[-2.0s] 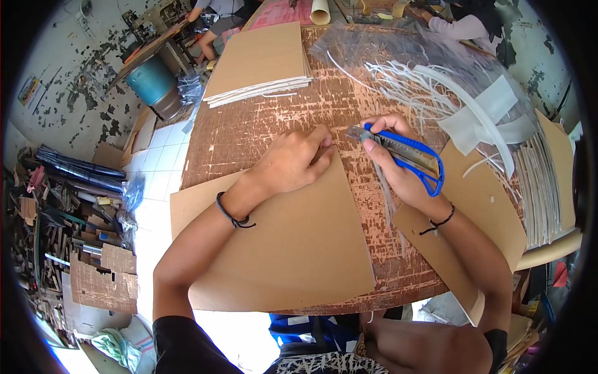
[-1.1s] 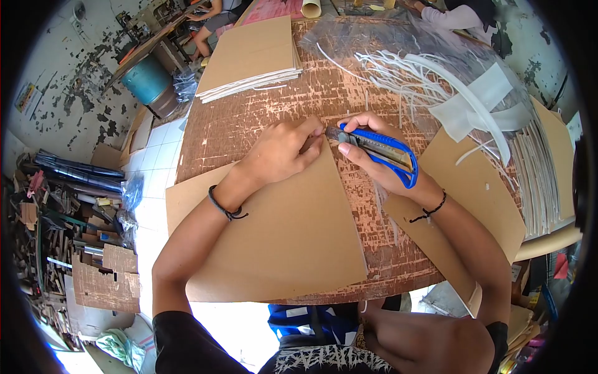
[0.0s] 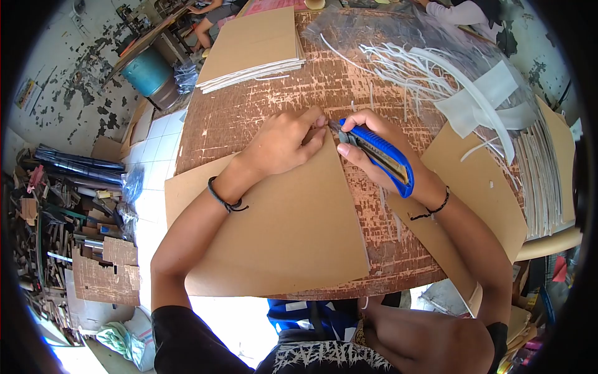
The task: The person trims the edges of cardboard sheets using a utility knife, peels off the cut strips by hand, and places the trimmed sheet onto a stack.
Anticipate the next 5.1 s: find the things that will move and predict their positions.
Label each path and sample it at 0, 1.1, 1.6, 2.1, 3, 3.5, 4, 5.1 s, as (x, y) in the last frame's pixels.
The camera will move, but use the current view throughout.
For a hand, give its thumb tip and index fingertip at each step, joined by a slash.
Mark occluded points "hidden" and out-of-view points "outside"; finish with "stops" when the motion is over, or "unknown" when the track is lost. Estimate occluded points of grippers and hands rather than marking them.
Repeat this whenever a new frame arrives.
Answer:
blue utility knife: (377, 155) (375, 156) (383, 150) (382, 151) (379, 152) (379, 152) (383, 150) (400, 216)
left hand: (320, 133)/(316, 123) (322, 134)/(315, 127) (322, 144)/(316, 128) (324, 145)/(317, 127) (324, 145)/(317, 127) (323, 146)/(318, 129) (328, 163)/(315, 129) (325, 198)/(309, 137)
right hand: (340, 149)/(348, 128) (340, 148)/(348, 128) (346, 141)/(353, 125) (344, 143)/(353, 124) (343, 145)/(352, 126) (344, 145)/(351, 125) (346, 144)/(355, 122) (360, 204)/(372, 184)

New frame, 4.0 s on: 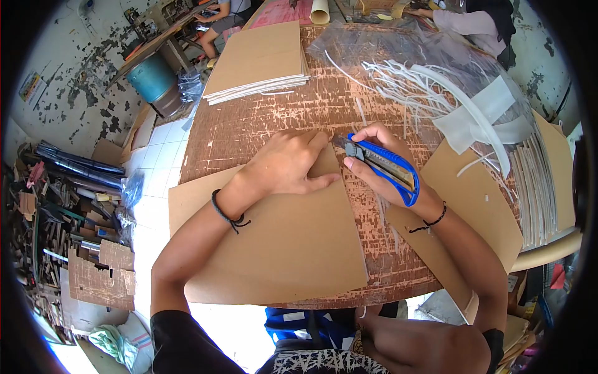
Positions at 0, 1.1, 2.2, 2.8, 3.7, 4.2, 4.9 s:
blue utility knife: (383, 166) (400, 229) (416, 302) (425, 317) (415, 333) (405, 171) (385, 167)
left hand: (330, 178)/(318, 145) (326, 211)/(313, 153) (339, 254)/(326, 174) (339, 255)/(327, 176) (350, 273)/(342, 195) (338, 231)/(317, 144) (339, 229)/(314, 143)
right hand: (348, 160)/(357, 139) (360, 218)/(372, 199) (381, 293)/(391, 274) (391, 311)/(401, 292) (385, 323)/(391, 305) (365, 166)/(370, 148) (349, 165)/(354, 145)

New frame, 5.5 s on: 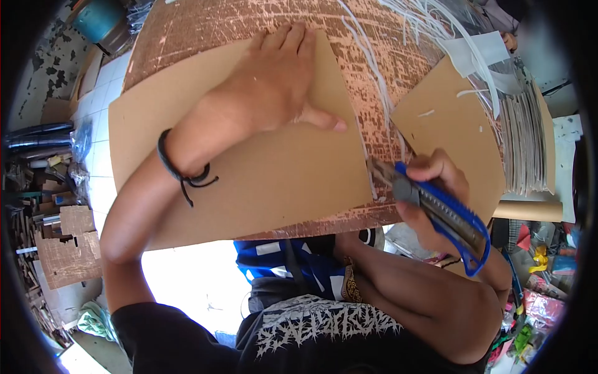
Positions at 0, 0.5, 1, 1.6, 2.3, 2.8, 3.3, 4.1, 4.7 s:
blue utility knife: (439, 211) (432, 83) (399, 65) (475, 181) (461, 121) stops
thin white edge strip: (361, 138) (361, 138) (361, 138) (361, 138) (361, 138) (361, 138) (361, 138) (361, 138) (372, 145)
right hand: (398, 202)/(411, 175) (390, 71)/(399, 48) (353, 55)/(363, 35) (441, 164)/(450, 147) unknown

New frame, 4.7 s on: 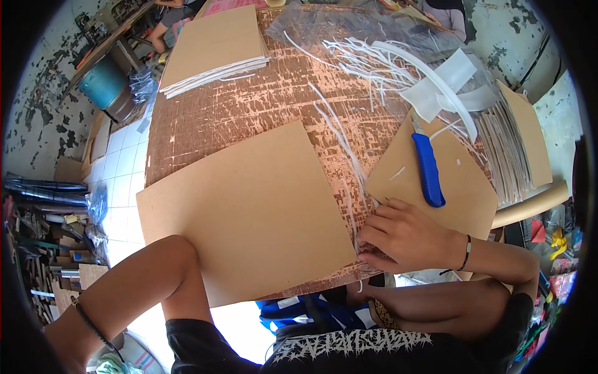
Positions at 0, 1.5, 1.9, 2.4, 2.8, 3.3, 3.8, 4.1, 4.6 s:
thin white edge strip: (350, 215) (328, 124) (328, 126) stops
short white edge sliver: hidden hidden (309, 132) (311, 104) (318, 81) hidden hidden hidden hidden
left hand: outside (296, 155)/(288, 119) (272, 141)/(273, 109) (271, 145)/(274, 105) (270, 143)/(270, 105) (273, 142)/(263, 111) stops
right hand: (364, 258)/(370, 243) (353, 101)/(345, 101) (312, 145)/(310, 148) (326, 107)/(320, 113) (342, 64)/(338, 69) (305, 105)/(299, 104) (307, 88)/(304, 89) (296, 102)/(297, 105) (312, 83)/(308, 86)

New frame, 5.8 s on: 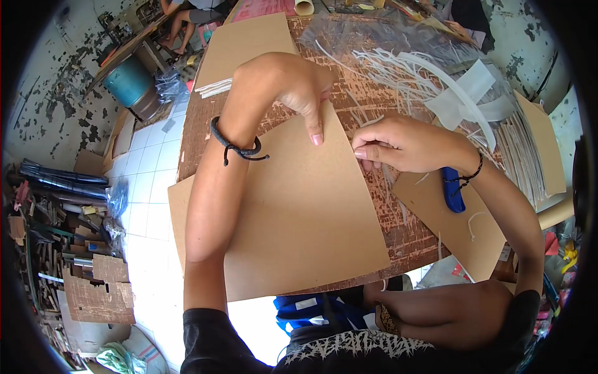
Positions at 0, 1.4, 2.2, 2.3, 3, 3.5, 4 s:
brown cardboard sheet: (285, 208) (332, 132) hidden (548, 99) (556, 142) (560, 149) (560, 158)
left hand: (308, 144)/(302, 109) (527, 103)/outside (395, 199)/(366, 83) (395, 213)/(361, 85) (340, 272)/(336, 122) (353, 297)/(324, 120) (358, 279)/(383, 160)
right hand: (360, 158)/(362, 160) (370, 81)/(351, 79) unknown

